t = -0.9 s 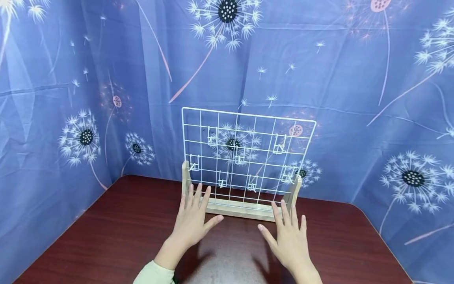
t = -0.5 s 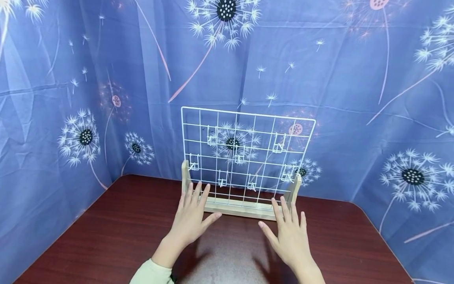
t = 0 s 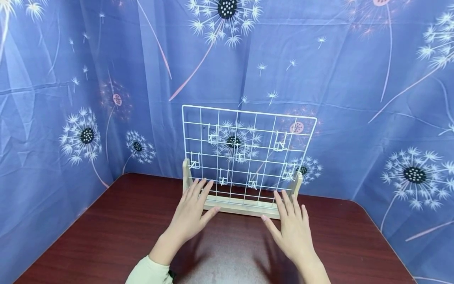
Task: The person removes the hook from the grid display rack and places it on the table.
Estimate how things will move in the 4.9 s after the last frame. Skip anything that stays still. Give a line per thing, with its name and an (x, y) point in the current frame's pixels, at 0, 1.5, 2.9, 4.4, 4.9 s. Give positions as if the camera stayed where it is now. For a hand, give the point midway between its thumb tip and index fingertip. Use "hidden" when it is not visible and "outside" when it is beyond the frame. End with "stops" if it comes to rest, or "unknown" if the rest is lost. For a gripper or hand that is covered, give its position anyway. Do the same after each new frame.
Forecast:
left hand: (218, 194) (182, 151) (189, 158) stops
right hand: (271, 204) (294, 175) (294, 178) (297, 173) (299, 172)

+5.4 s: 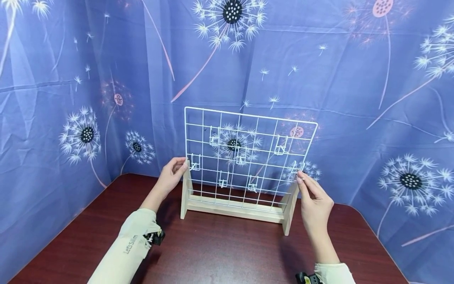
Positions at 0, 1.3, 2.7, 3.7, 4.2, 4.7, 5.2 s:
white wire hook: (297, 170) (292, 188) (280, 212) (273, 228) (273, 231) stops
right hand: (302, 176) (297, 197) (284, 226) (279, 242) (280, 247) stops

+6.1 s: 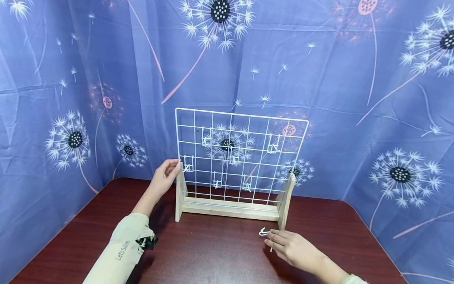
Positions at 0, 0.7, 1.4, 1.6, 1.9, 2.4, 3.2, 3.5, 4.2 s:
right hand: (270, 245) (268, 210) (283, 174) (284, 167) (283, 155) (280, 148) (278, 147) (278, 145) (281, 143)

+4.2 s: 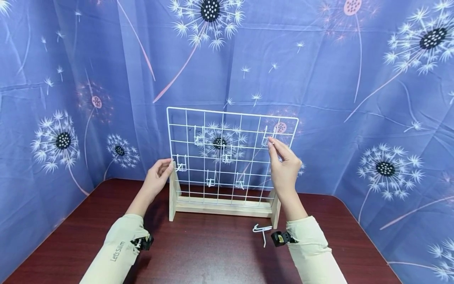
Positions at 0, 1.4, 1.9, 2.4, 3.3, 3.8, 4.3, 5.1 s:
white wire hook: (269, 137) (269, 145) (268, 149) (266, 157) (255, 176) (248, 184) (243, 193) (236, 204)
right hand: (272, 141) (273, 151) (272, 156) (269, 166) (260, 186) (253, 196) (250, 204) (244, 216)

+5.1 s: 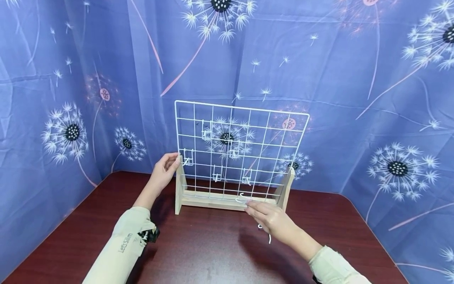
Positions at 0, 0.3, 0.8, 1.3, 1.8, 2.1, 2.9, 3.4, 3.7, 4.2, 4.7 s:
white wire hook: (243, 200) (242, 206) (243, 211) (244, 217) (244, 219) (244, 220) (244, 222) (244, 225) stops
right hand: (251, 213) (249, 218) (250, 223) (250, 228) (249, 231) (250, 231) (248, 234) (247, 236) (247, 237) (245, 227) (253, 209)

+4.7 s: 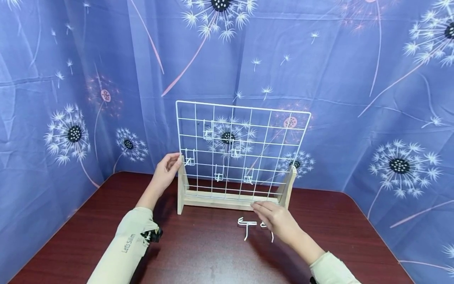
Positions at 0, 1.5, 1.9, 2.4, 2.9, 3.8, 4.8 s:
right hand: (256, 208) (253, 182) (253, 181) (252, 180) (252, 178) (254, 175) (251, 179)

